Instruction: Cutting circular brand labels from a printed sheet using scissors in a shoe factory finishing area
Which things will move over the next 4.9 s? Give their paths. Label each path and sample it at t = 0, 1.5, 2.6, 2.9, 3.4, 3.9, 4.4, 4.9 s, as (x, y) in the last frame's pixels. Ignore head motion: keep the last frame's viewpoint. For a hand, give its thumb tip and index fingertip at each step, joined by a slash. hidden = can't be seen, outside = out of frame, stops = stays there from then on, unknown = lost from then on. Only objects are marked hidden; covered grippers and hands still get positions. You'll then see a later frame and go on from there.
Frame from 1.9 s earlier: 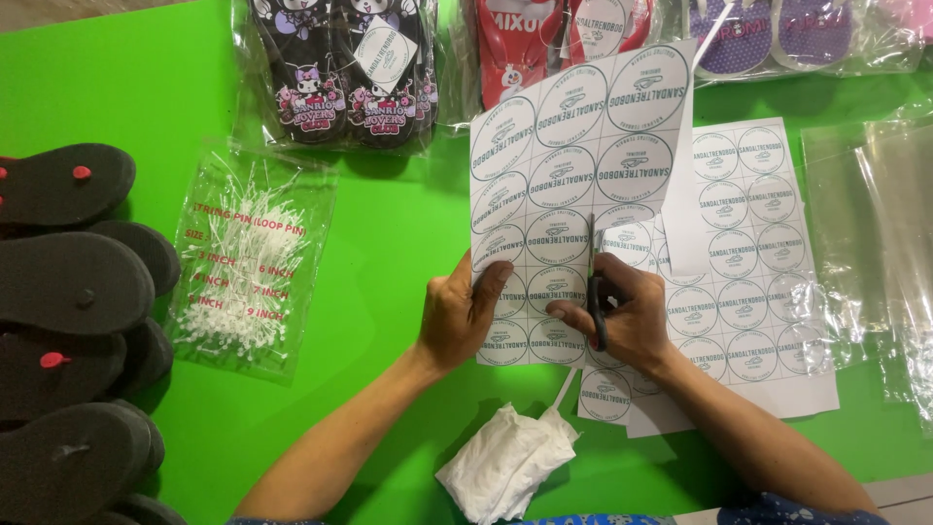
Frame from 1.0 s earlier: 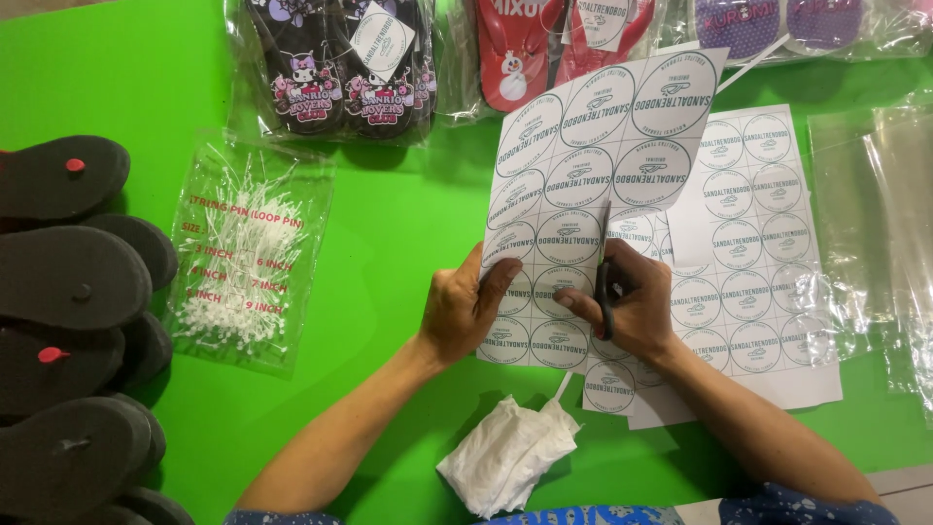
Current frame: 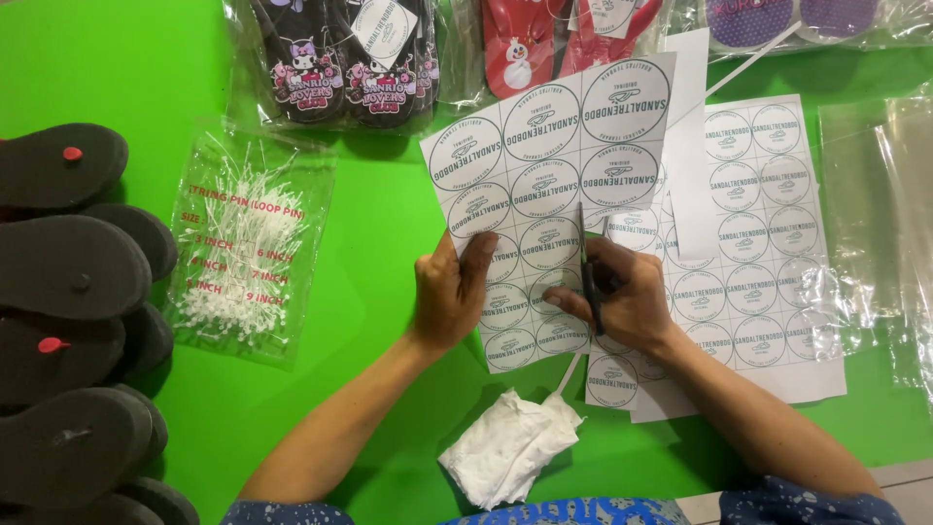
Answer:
printed label sheet with a cut-out section: (547, 204) (554, 219) (567, 230) (566, 229) (569, 236) (571, 238) stops
black-handled scissors: (588, 271) (595, 272) (601, 270) (601, 269) (603, 266) (607, 265) stops
left hand: (494, 235)/(480, 267) (504, 240)/(491, 272) (513, 244)/(494, 273) (512, 240)/(495, 271) (520, 246)/(498, 276) (523, 246)/(499, 277) stops
right hand: (549, 300)/(575, 270) (553, 303)/(580, 272) (557, 295)/(588, 265) (557, 292)/(586, 267) (566, 293)/(596, 263) (564, 290)/(595, 263) (567, 284)/(601, 265) (566, 281)/(600, 263)

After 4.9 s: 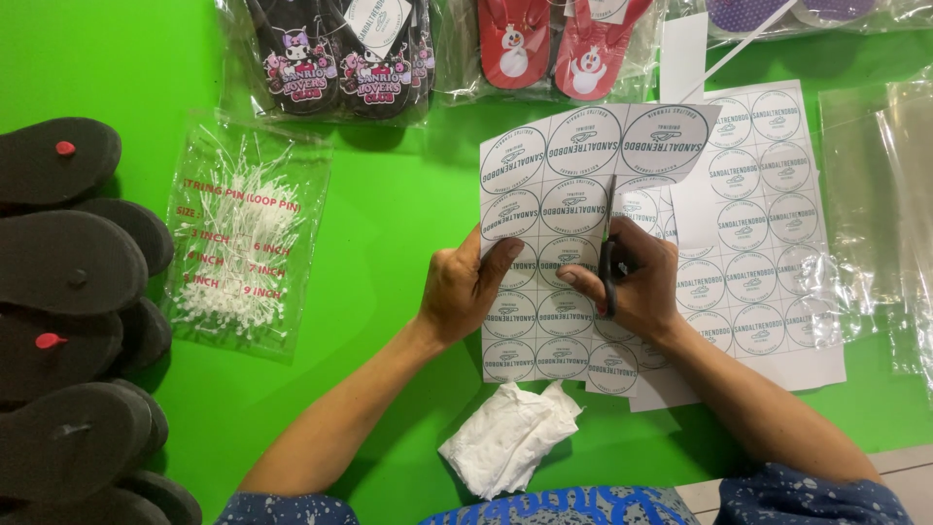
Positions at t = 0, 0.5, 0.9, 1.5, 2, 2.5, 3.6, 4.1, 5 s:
printed label sheet with a cut-out section: (571, 229) (573, 231) (575, 233) (577, 236) (577, 236) (578, 239) (579, 245) (577, 246) (573, 251)
black-handled scissors: (608, 249) (610, 246) (615, 244) (617, 242) (619, 239) (622, 238) (626, 235) (628, 231) (638, 230)
left hand: (527, 235)/(497, 267) (525, 237)/(496, 268) (529, 244)/(497, 273) (530, 246)/(500, 269) (529, 248)/(500, 268) (533, 251)/(504, 266) (536, 253)/(508, 268) stops
right hand: (564, 270)/(598, 251) (567, 267)/(600, 251) (571, 266)/(601, 245) (576, 265)/(604, 240) (576, 260)/(607, 243) (577, 260)/(607, 237) (577, 257)/(607, 234) (576, 252)/(608, 233) (585, 249)/(617, 229)

